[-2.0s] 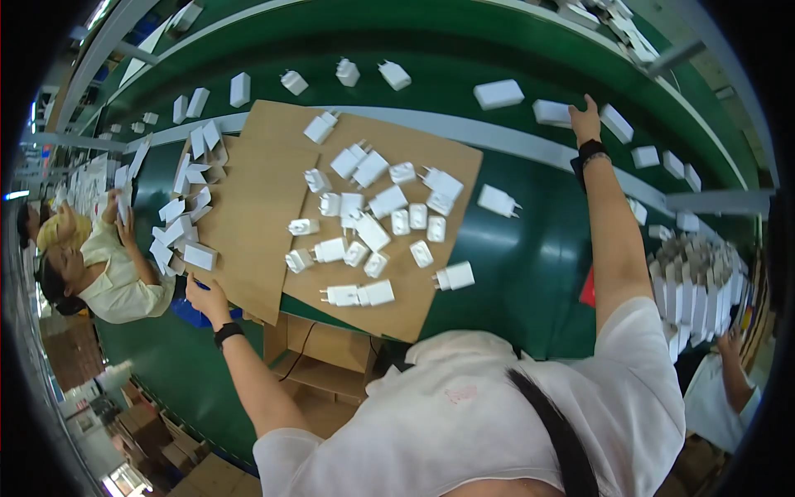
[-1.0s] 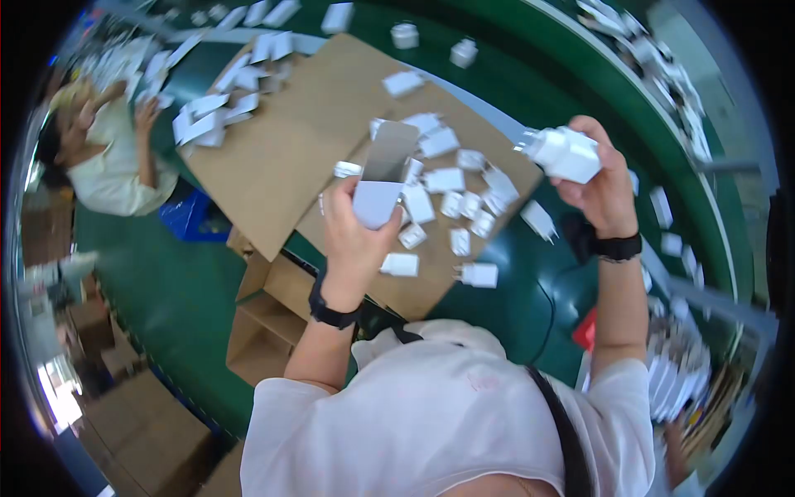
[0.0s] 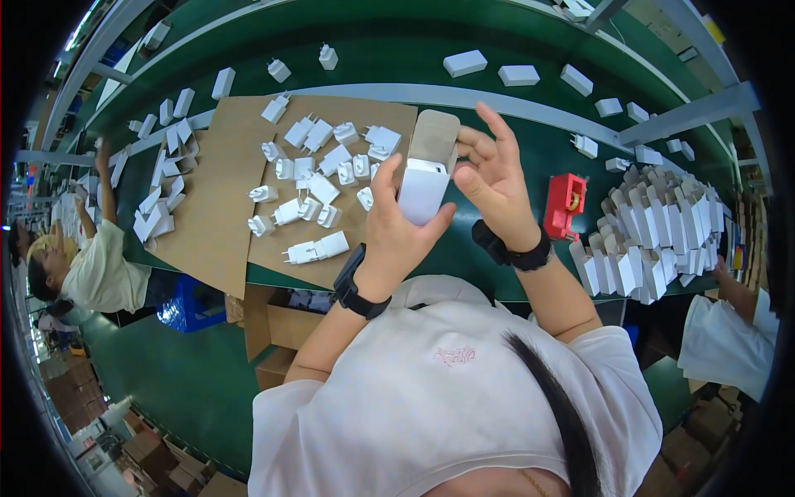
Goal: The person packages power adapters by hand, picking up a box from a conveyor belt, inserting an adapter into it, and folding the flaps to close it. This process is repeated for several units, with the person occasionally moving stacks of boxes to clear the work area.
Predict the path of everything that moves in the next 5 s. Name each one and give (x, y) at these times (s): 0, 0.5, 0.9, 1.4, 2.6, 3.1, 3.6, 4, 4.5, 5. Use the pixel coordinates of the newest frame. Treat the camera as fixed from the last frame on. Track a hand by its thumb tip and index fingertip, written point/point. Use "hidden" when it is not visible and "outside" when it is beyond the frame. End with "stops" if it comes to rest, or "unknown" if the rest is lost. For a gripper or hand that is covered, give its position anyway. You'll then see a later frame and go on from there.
white carton box: (422, 191) (420, 197) (421, 196) (437, 173) (509, 64) stops
white carton box: hidden hidden hidden hidden hidden (154, 220) (339, 186) (404, 212) (398, 204) (422, 216)
white power adapter: (328, 57) (328, 57) (328, 57) (328, 57) (328, 57) (403, 46) (379, 143) (471, 174) (470, 191) (455, 181)
left hand: (448, 207)/(400, 163) (446, 208)/(398, 160) (426, 209)/(398, 165) (420, 202)/(393, 159) (191, 211)/(179, 200) (169, 222)/(154, 215) (277, 163)/(303, 140) (390, 232)/(375, 185) (415, 227)/(385, 206) (434, 244)/(407, 205)
right hand: (452, 183)/(444, 142) (436, 181)/(420, 163) (438, 166)/(423, 152) (429, 179)/(414, 156) (427, 49)/(430, 26) (405, 57)/(404, 38) (377, 153)/(370, 139) (458, 193)/(446, 167) (464, 217)/(472, 172) (459, 202)/(467, 166)

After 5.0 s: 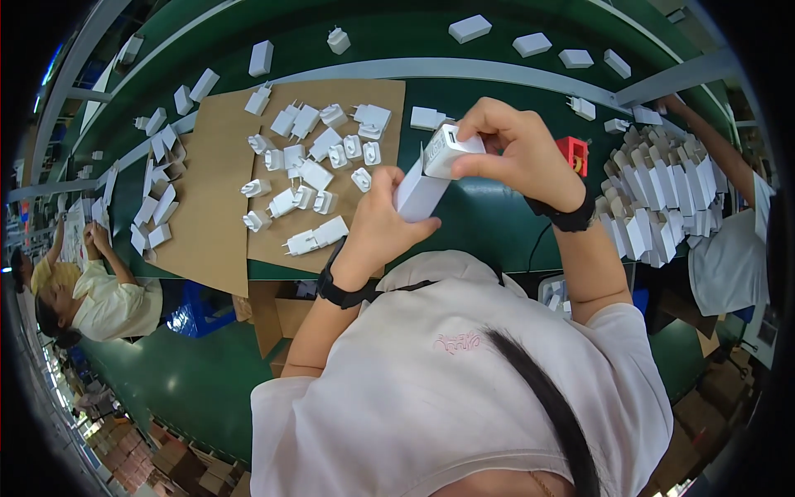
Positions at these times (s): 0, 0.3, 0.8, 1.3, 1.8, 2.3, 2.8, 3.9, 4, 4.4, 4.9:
white carton box: (420, 191) (419, 185) (407, 173) (425, 188) (419, 187) (413, 180) (429, 122) (339, 37) stops
white carton box: hidden hidden hidden hidden hidden hidden hidden (198, 188) (252, 176) (381, 203) (406, 203)
white power adapter: (451, 150) (439, 136) (415, 146) hidden hidden hidden hidden hidden hidden hidden hidden
white power adapter: (338, 41) (338, 41) (338, 41) (338, 41) (338, 41) (338, 41) (338, 41) (357, 27) (321, 101) (401, 181) (476, 205)
left hand: (435, 219)/(402, 181) (436, 210)/(390, 171) (442, 190)/(396, 135) (455, 200)/(413, 146) (441, 208)/(399, 149) (427, 199)/(385, 145) (339, 181)/(295, 144) (171, 187)/(191, 162) (215, 169)/(251, 141) (402, 225)/(367, 181) (431, 223)/(402, 183)
right hand: (458, 173)/(462, 134) (455, 150)/(459, 130) (450, 161)/(446, 125) (447, 162)/(433, 144) (441, 181)/(425, 160) (428, 167)/(412, 153) (444, 96)/(436, 83) (403, 54)/(398, 45) (392, 119)/(379, 98) (448, 175)/(449, 114) (479, 193)/(486, 153)

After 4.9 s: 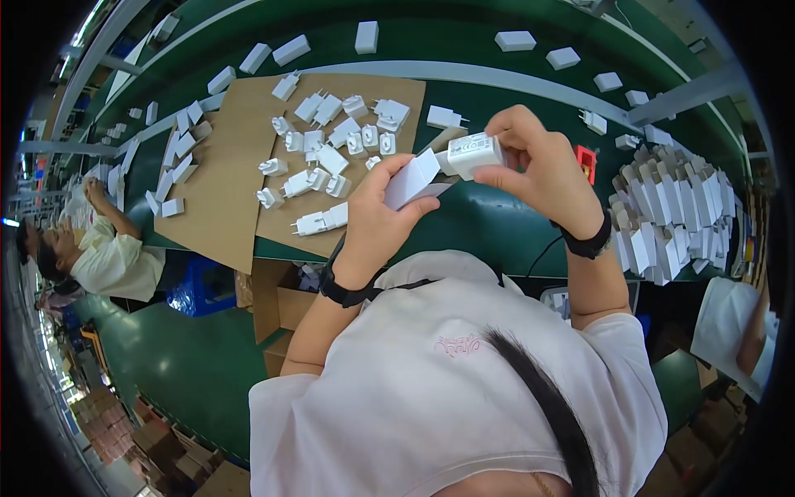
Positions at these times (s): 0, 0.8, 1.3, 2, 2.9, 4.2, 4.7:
white carton box: (414, 181) (425, 190) (425, 192) (420, 183) (429, 173) (549, 52) (549, 52)
white carton box: hidden hidden hidden hidden hidden (660, 242) (639, 223)
white power adapter: (472, 155) (425, 170) hidden hidden hidden hidden hidden
left hand: (435, 203)/(412, 162) (446, 197)/(405, 151) (447, 187)/(415, 152) (428, 190)/(400, 144) (435, 188)/(395, 127) (531, 229)/(529, 226) (624, 238)/(612, 200)
right hand: (482, 172)/(490, 135) (455, 168)/(452, 152) (445, 169)/(435, 144) (431, 161)/(422, 147) (437, 137)/(428, 120) (640, 269)/(660, 254) (606, 228)/(633, 219)

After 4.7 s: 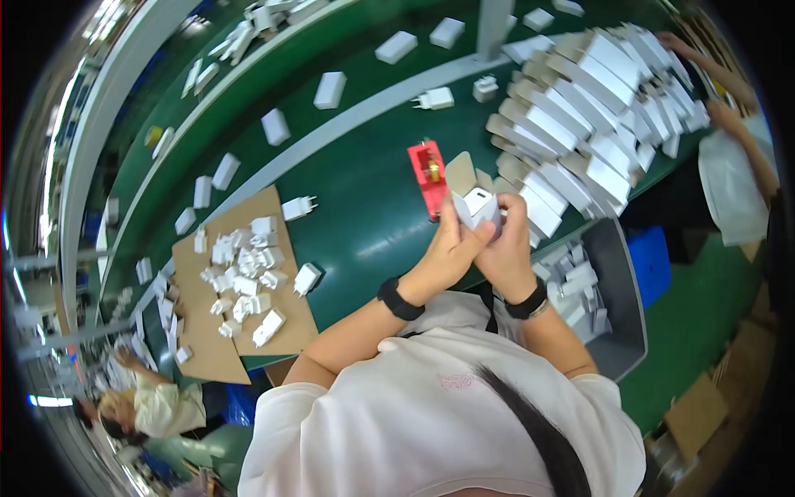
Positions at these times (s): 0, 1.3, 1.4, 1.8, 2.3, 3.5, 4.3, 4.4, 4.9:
white carton box: (477, 209) (310, 262) (311, 260) (316, 196) (317, 89) stops
white carton box: hidden hidden hidden hidden hidden (392, 226) (385, 245) (385, 245) (370, 242)
left hand: (486, 228)/(461, 189) (343, 264)/(309, 238) (342, 260)/(309, 236) (313, 234)/(295, 227) (330, 240)/(314, 231) (394, 227)/(362, 193) (389, 259)/(348, 215) (389, 260)/(348, 215) (376, 248)/(335, 212)
right hand: (465, 226)/(493, 195) (340, 234)/(330, 227) (339, 233)/(328, 226) (329, 167)/(329, 163) (439, 103)/(439, 82) (396, 209)/(386, 185) (379, 225)/(360, 213) (378, 226)/(360, 212) (367, 226)/(348, 216)

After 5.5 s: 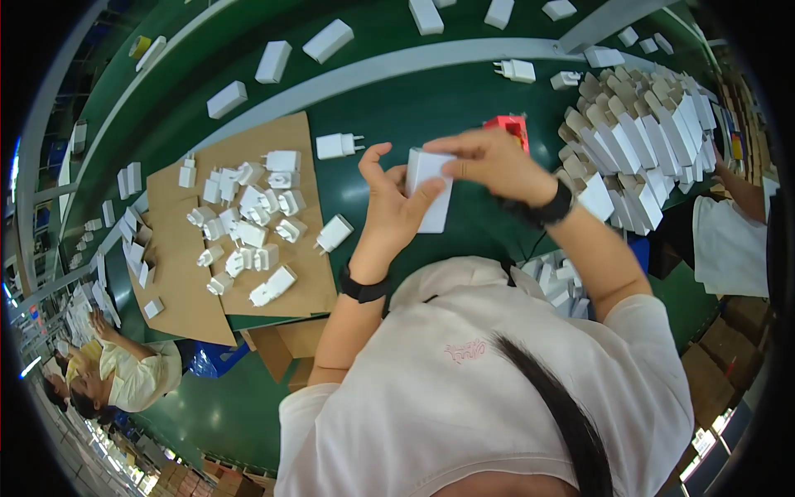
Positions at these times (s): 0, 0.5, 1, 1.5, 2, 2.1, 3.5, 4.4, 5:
white carton box: hidden outside (515, 1) stops
white carton box: (430, 189) (492, 17) stops
white carton box: hidden hidden (599, 199) (534, 177) (459, 182) (455, 177) (448, 196) (443, 218) (436, 236)
white carton box: hidden hidden (589, 211) (507, 195) (406, 224) (398, 216) (396, 214) (396, 215) (390, 210)
left hand: (436, 179)/(387, 147) (382, 184)/(356, 172) (479, 197)/(461, 166) (524, 209)/(490, 159) (405, 207)/(372, 171) (420, 208)/(380, 172) (399, 216)/(393, 206) (396, 187)/(366, 171) (447, 257)/(427, 200)
right hand: (448, 160)/(429, 139) (461, 2)/outside (582, 230)/(605, 192) (492, 221)/(562, 178) (442, 210)/(476, 139) (435, 201)/(466, 140) (454, 203)/(439, 192) (458, 188)/(447, 173) (463, 218)/(448, 197)

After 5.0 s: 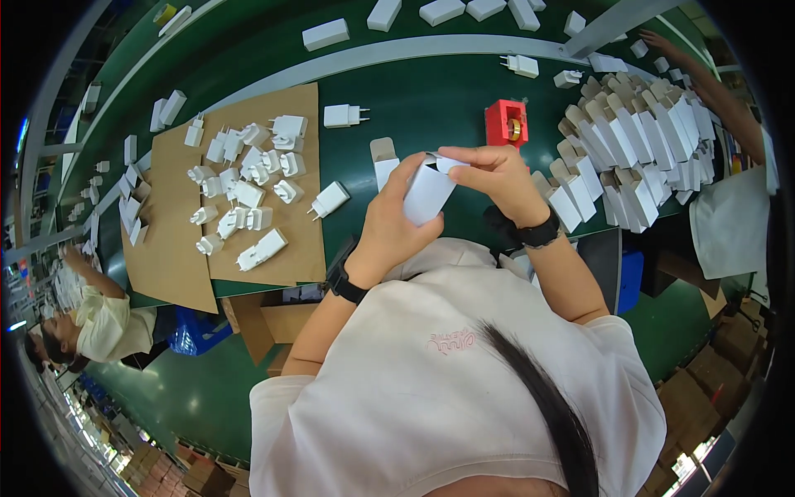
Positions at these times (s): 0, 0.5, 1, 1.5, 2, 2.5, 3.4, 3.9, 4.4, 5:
white carton box: (427, 191) (421, 183) (432, 114) (481, 9) stops
white carton box: (386, 169) (386, 169) (386, 169) (387, 152) (409, 149) (406, 166) (361, 39) (364, 20) stops
pair of open white boxes: hidden hidden hidden hidden hidden hidden hidden (566, 189) (561, 202) (453, 156)
left hand: (437, 215)/(420, 154) (426, 205)/(407, 143) (416, 163)/(366, 118) (405, 166)/(368, 129) (435, 167)/(396, 126) (424, 191)/(386, 148) (359, 136)/(304, 128) (411, 155)/(383, 128) (452, 179)/(429, 144) (458, 180)/(435, 128)
right hand: (454, 173)/(441, 153) (441, 174)/(424, 156) (439, 87)/(430, 68) (432, 60)/(423, 28) (424, 132)/(416, 127) (417, 144)/(404, 129) (367, 31)/(377, 25) (577, 162)/(584, 139) (551, 232)/(572, 192) (453, 198)/(497, 130)

